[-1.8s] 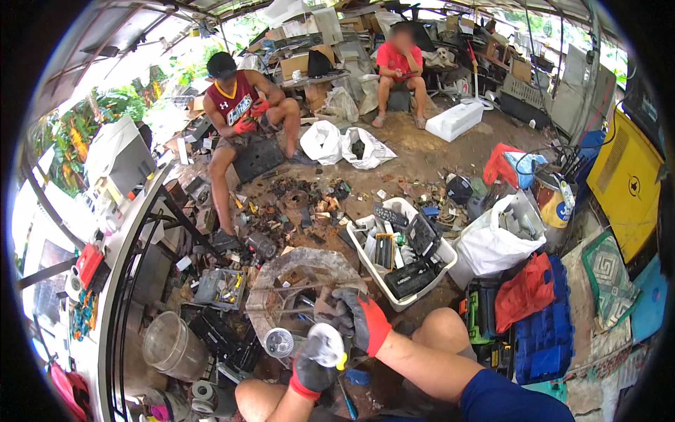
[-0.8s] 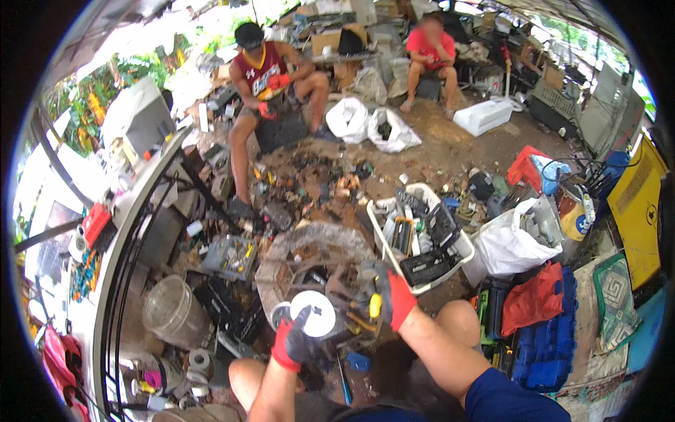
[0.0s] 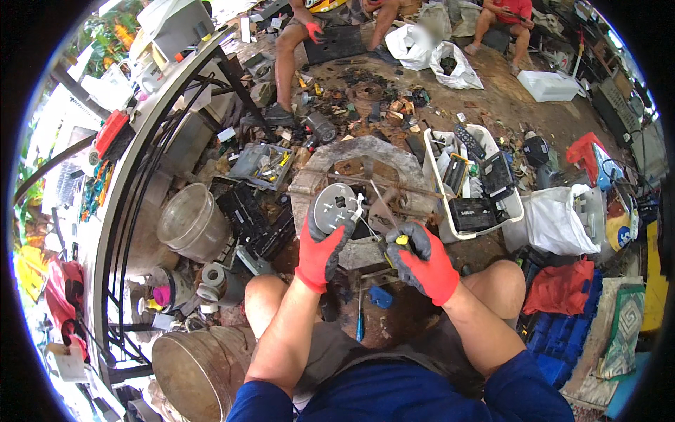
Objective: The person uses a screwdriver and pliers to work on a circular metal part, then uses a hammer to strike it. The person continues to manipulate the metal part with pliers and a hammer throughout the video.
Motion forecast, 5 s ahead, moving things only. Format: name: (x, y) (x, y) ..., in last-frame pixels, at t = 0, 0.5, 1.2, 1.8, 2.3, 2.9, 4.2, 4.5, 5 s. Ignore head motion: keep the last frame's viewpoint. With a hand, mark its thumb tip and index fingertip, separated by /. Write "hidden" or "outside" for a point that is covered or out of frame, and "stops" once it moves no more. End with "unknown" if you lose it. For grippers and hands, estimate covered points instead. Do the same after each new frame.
round white metal disc part: (336, 208) (376, 226) (374, 222) (348, 238) (309, 223) (328, 227) (336, 227) (338, 226) (340, 244)
yellow and black screwdriver: (400, 238) (401, 232) (411, 226) (377, 248) (374, 275) (370, 277) (384, 276) stops
small circuit board on bracket: hidden (373, 241) (371, 233) (346, 248) (305, 233) (325, 236) hidden hidden hidden
left hand: (346, 226)/(331, 196) (367, 249)/(359, 209) (373, 255)/(356, 206) (317, 237)/(341, 203) (267, 216)/(312, 185) (295, 217)/(338, 194) (321, 215)/(351, 207) (328, 214)/(352, 212) (330, 227)/(351, 222)
right hand: (394, 256)/(388, 239) (391, 254)/(389, 233) (398, 239)/(396, 231) (369, 258)/(359, 241) (387, 295)/(376, 262) (384, 293)/(373, 265) (391, 275)/(377, 283) (386, 284)/(393, 263) (390, 278)/(383, 277)

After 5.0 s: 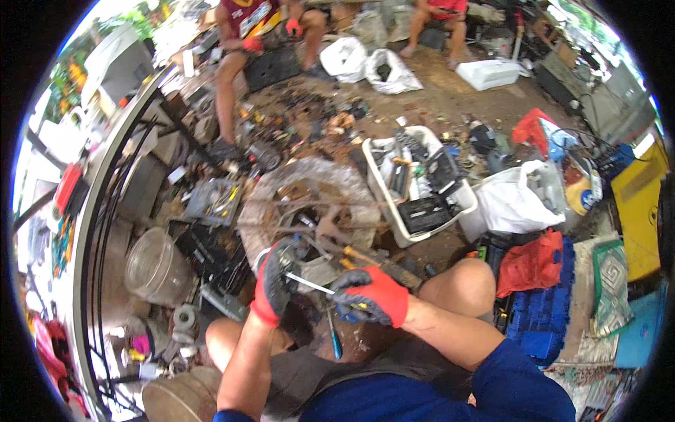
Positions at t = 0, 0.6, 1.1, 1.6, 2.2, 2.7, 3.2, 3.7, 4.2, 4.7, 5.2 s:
round white metal disc part: (288, 270) (290, 268) (293, 278) (288, 270) (289, 266) (292, 267) (298, 262) (305, 261) stops
yellow and black screwdriver: (335, 293) (334, 287) (337, 300) (334, 294) (344, 286) (341, 284) (343, 275) (342, 274) (346, 275) (340, 275) (340, 275)
left hand: (275, 256)/(296, 247) (272, 254)/(290, 246) (278, 261)/(297, 254) (275, 257)/(293, 257) (275, 253)/(295, 243) (285, 254)/(298, 244) (291, 257)/(299, 246) (296, 254)/(299, 243) (308, 259)/(312, 243) (294, 250)/(317, 248) (294, 250)/(318, 248)
right hand: (341, 295)/(335, 295) (341, 296)/(334, 268) (343, 299)/(332, 301) (340, 298)/(328, 292) (346, 300)/(352, 280) (347, 294)/(351, 275) (352, 287)/(352, 270) (350, 283)/(350, 268) (353, 282)/(351, 266) (350, 279)/(353, 267) (343, 283)/(343, 265)

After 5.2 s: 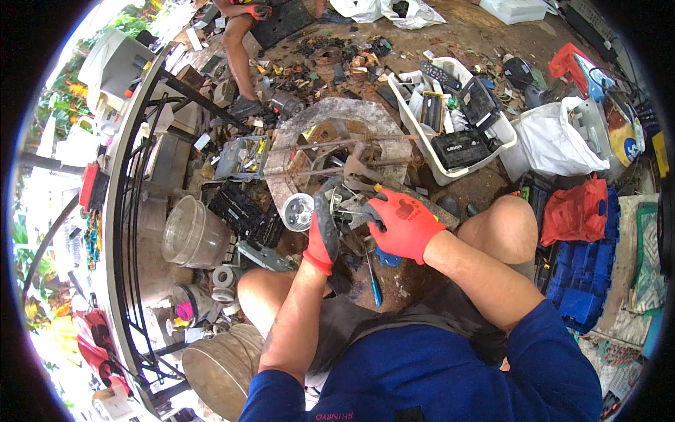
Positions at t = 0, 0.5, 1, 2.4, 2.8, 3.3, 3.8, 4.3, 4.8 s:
round white metal disc part: (331, 207) (339, 203) (340, 204) (351, 204) (363, 195) (256, 201) (245, 217) (246, 209) (264, 210)
yellow and black screwdriver: (369, 215) (431, 207) (433, 208) (395, 258) (379, 250) (353, 190) (402, 294) (380, 210) (348, 234)
small circuit board on bracket: hidden hidden hidden hidden hidden (254, 206) (243, 224) (243, 214) (260, 214)
left hand: (317, 192)/(344, 187) (324, 195)/(347, 186) (328, 197)/(346, 185) (343, 204)/(335, 183) (348, 197)/(327, 176) (228, 193)/(252, 168) (210, 214)/(242, 184) (212, 208)/(231, 175) (232, 194)/(262, 174)
right hand: (373, 224)/(372, 205) (376, 222)/(377, 200) (370, 221)/(372, 202) (362, 217)/(355, 208) (371, 200)/(365, 192) (353, 219)/(359, 208) (374, 240)/(366, 246) (384, 227)/(376, 191) (365, 249)/(350, 224)

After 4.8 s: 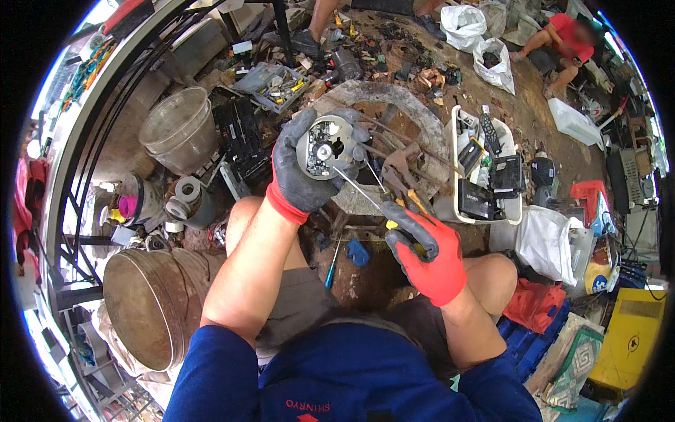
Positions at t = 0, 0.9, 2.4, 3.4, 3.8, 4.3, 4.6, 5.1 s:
round white metal disc part: (327, 148) (334, 151) (341, 167) (355, 167) (364, 173) (372, 173) (376, 173) (358, 187)
yellow and black screwdriver: (389, 222) (387, 222) (385, 223) (402, 213) (396, 214) (393, 205) (391, 199) (386, 204)
small circuit board on bracket: (320, 150) (328, 155) (339, 171) hidden hidden hidden hidden hidden
left hand: (303, 109)/(351, 113) (319, 112)/(364, 117) (341, 138)/(362, 147) (353, 141)/(373, 145) (364, 155)/(378, 155) (371, 187)/(390, 157) (379, 179)/(386, 154) (362, 173)/(370, 160)
right hand: (397, 243)/(397, 214) (390, 244)/(394, 215) (386, 244)/(395, 220) (402, 223)/(410, 203) (401, 228)/(403, 206) (395, 227)/(405, 205) stops

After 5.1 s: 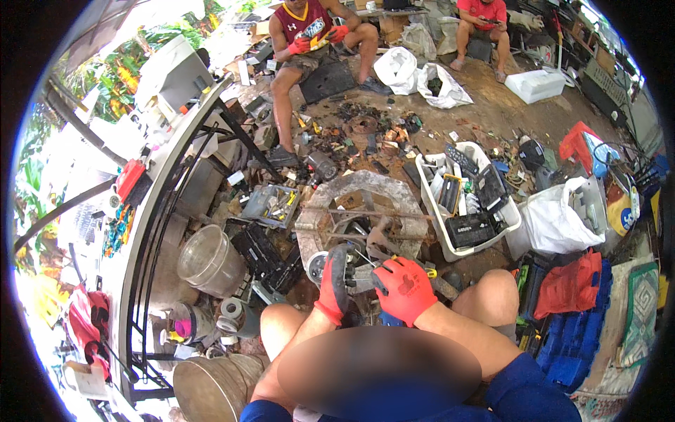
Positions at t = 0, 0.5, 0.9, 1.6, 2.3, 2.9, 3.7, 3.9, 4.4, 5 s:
round white metal disc part: (348, 272) (355, 264) (360, 267) (352, 264) (351, 266) (345, 272) (359, 271) (365, 275) (374, 274) (366, 275)
yellow and black screwdriver: (367, 279) (432, 269) (434, 262) (434, 272) (396, 301) (399, 296) hidden hidden hidden hidden
left hand: (346, 261)/(351, 248) (348, 252)/(360, 246) (345, 247)/(367, 249) (334, 245)/(358, 244) (341, 247)/(367, 244) (329, 260)/(358, 243) (378, 297)/(357, 240) (380, 301)/(361, 243) (358, 275)/(361, 271) (356, 272)/(358, 274)
right hand: (380, 291)/(380, 275) (381, 285)/(381, 270) (388, 280)/(384, 271) (381, 280)/(377, 267) (372, 264)/(365, 260) (401, 262)/(385, 259) (376, 284)/(370, 262) (383, 280)/(377, 263) (389, 277)/(386, 263) (383, 284)/(380, 271)

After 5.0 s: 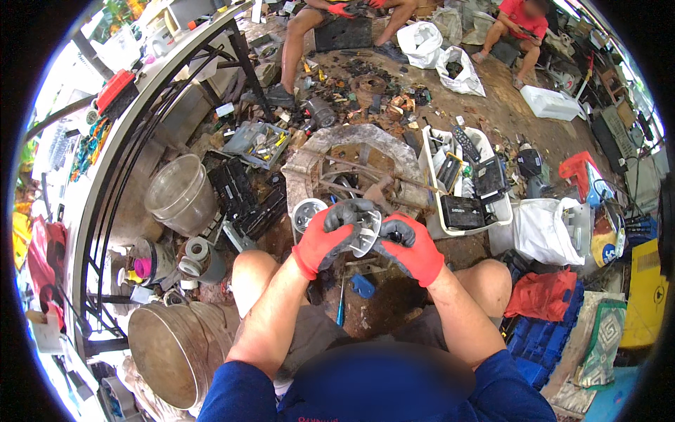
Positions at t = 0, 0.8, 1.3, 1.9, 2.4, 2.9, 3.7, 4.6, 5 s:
round white metal disc part: (366, 233) (361, 236) (355, 226) (353, 211) (353, 208) (362, 223) (377, 254) (335, 266) hidden
yellow and black screwdriver: hidden hidden hidden hidden hidden (393, 254) hidden (393, 274) (301, 319)
small circuit board on bracket: hidden hidden (380, 238) (366, 235) (376, 232) (381, 234) (391, 249) (407, 227) hidden
left hand: (356, 228)/(358, 231) (366, 261)/(372, 218) (364, 253)/(365, 202) (329, 195)/(360, 195) (327, 201)/(354, 194) (334, 210)/(334, 189) (371, 269)/(368, 244) (323, 210)/(329, 233) (345, 191)/(355, 195)
right hand: (381, 246)/(381, 231) (380, 247)/(378, 234) (385, 239)/(384, 235) (365, 255)/(368, 222) (362, 246)/(367, 219) (395, 229)/(393, 213) (386, 263)/(385, 239) (420, 212)/(412, 236) (296, 278)/(287, 249)

